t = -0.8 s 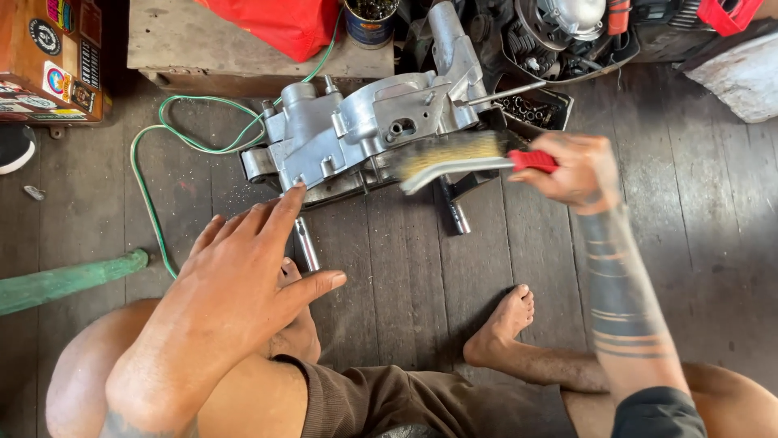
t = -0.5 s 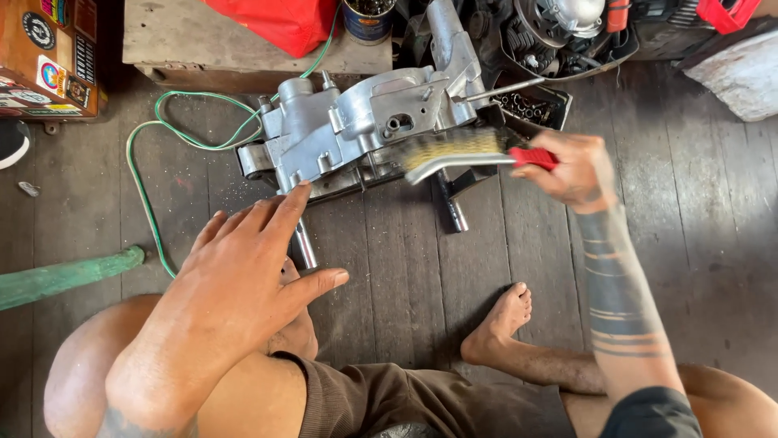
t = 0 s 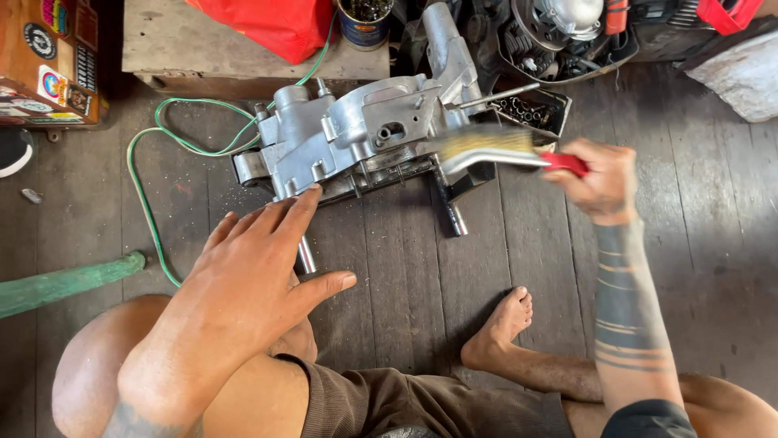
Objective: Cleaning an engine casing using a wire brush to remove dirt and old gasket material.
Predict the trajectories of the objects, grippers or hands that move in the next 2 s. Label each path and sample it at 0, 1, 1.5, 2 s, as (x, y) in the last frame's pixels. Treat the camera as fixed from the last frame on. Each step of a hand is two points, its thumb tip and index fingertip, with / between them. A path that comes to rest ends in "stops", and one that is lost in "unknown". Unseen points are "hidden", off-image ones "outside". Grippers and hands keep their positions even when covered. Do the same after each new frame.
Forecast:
wire brush with red handle: (511, 156) (375, 191) (388, 180) (392, 183)
left hand: (345, 280)/(311, 188) (402, 205)/(358, 111) stops
right hand: (543, 176)/(549, 158) (360, 233)/(345, 214) (374, 222)/(357, 218) (378, 218)/(365, 216)

